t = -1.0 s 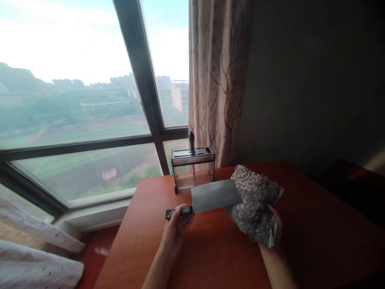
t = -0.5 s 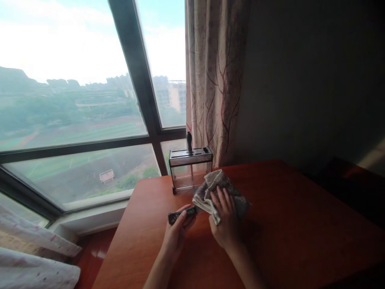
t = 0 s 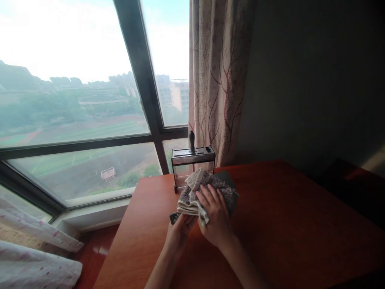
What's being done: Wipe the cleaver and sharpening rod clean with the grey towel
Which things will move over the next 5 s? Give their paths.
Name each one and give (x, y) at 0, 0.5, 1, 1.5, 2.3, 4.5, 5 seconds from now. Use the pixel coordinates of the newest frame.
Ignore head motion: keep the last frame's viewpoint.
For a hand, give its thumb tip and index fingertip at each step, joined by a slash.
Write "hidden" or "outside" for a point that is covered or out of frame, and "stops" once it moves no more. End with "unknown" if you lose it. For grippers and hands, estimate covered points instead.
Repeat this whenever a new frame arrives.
steel cleaver with dark handle: (206, 195) (206, 191) (202, 187) (207, 188) (203, 184) (219, 194) (211, 194)
grey towel: (206, 195) (246, 191) (228, 206) (230, 203) (227, 198) hidden hidden
left hand: (187, 212)/(187, 203) (184, 210)/(186, 203) (187, 211)/(188, 203) (191, 212)/(192, 204) (189, 211)/(190, 202) (192, 215)/(201, 207) (190, 213)/(194, 206)
right hand: (203, 214)/(196, 193) (246, 189)/(244, 184) (234, 204)/(232, 196) (236, 199)/(234, 191) (244, 202)/(238, 194) unknown

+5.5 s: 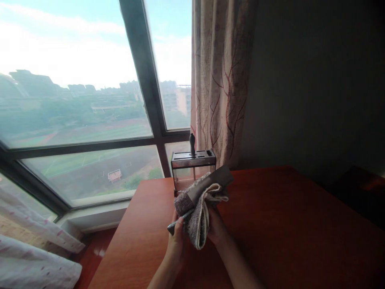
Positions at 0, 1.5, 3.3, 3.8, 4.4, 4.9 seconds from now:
steel cleaver with dark handle: (201, 191) (209, 196) (208, 193) (205, 186) (212, 197) (207, 191)
grey towel: (202, 209) (237, 198) hidden (199, 209) (233, 198) (208, 206)
left hand: (182, 215)/(181, 202) (185, 214)/(188, 218) (193, 218)/(191, 204) (186, 213)/(186, 204) (187, 214)/(191, 211) (185, 216)/(187, 204)
right hand: (205, 201)/(202, 193) (244, 186)/(236, 184) unknown

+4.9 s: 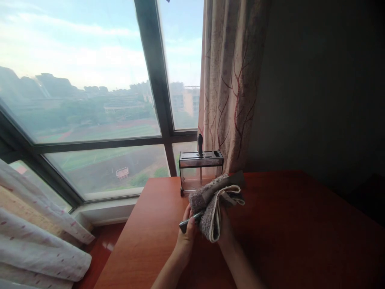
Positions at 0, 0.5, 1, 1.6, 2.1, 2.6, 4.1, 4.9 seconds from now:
steel cleaver with dark handle: (214, 192) (218, 189) (214, 195) (216, 189) (222, 190) (207, 192) (202, 215) (201, 226)
grey towel: (215, 206) (215, 204) (240, 199) (213, 205) (222, 202) (234, 197) (241, 225) (209, 216)
left hand: (192, 215)/(193, 203) (200, 208)/(201, 196) (185, 205)/(192, 203) (195, 209)/(196, 198) (198, 211)/(199, 197) (177, 199)/(184, 197) (172, 199)/(181, 209) (173, 200)/(182, 208)
right hand: (217, 199)/(208, 198) (220, 195)/(209, 193) (244, 190)/(235, 186) (218, 198)/(209, 196) (229, 192)/(217, 191) (234, 191)/(231, 185) (234, 226)/(227, 218) (202, 217)/(203, 204)

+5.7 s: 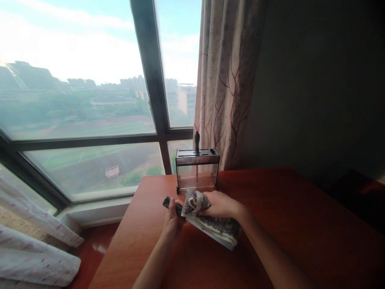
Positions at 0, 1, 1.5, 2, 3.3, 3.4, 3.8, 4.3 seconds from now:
steel cleaver with dark handle: (200, 224) (197, 206) (195, 201) (197, 192) (218, 195) (219, 196) (220, 192) (214, 191)
grey towel: (211, 218) (228, 210) (227, 207) (225, 207) (238, 198) (240, 198) (220, 202) (212, 204)
left hand: (175, 199)/(183, 208) (166, 198)/(175, 205) (163, 199)/(173, 204) (169, 200)/(177, 203) (191, 204)/(195, 198) (192, 205)/(195, 198) (198, 209)/(201, 200) (192, 204)/(196, 204)
right hand: (200, 217)/(201, 205) (224, 201)/(221, 195) (226, 193)/(213, 197) (231, 201)/(225, 198) (244, 192)/(236, 188) (246, 193)/(238, 188) (225, 197)/(219, 196) (217, 201)/(216, 197)

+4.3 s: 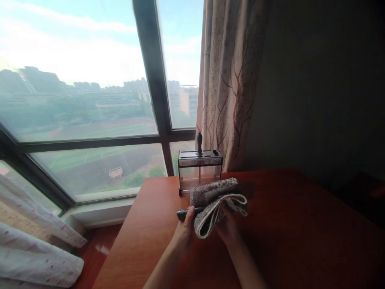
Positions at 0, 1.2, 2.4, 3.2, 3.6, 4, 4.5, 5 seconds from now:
steel cleaver with dark handle: (217, 193) (207, 192) (201, 208) (202, 210) stops
grey towel: (216, 207) (201, 207) (173, 206) (169, 205) (171, 208) (169, 208) (164, 206) (162, 206)
left hand: (195, 207)/(199, 207) (206, 221)/(204, 206) (166, 200)/(169, 194) (169, 200)/(169, 196) (171, 201)/(172, 199) (170, 202)/(170, 199) (167, 201)/(163, 198) (166, 201)/(159, 198)
right hand: (221, 204)/(220, 200) (221, 203)/(220, 196) (213, 221)/(206, 232) (220, 221)/(219, 241) (214, 231)/(210, 233) (221, 222)/(212, 229) (221, 221)/(218, 235) (222, 223)/(219, 231)

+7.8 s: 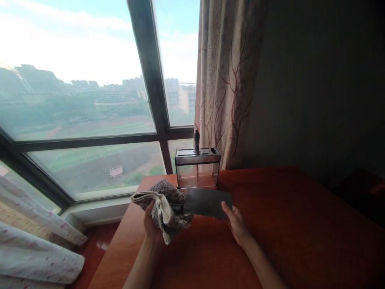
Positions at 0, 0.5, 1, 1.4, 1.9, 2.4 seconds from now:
steel cleaver with dark handle: hidden (201, 212) (196, 211) (197, 209) (203, 215) (194, 219)
grey towel: (164, 207) (176, 208) (163, 206) (158, 204) (176, 207) (170, 207)
left hand: (158, 202)/(160, 199) (174, 200)/(177, 198) (162, 199)/(163, 195) (156, 199)/(160, 193) (175, 201)/(180, 200) (165, 199)/(168, 198)

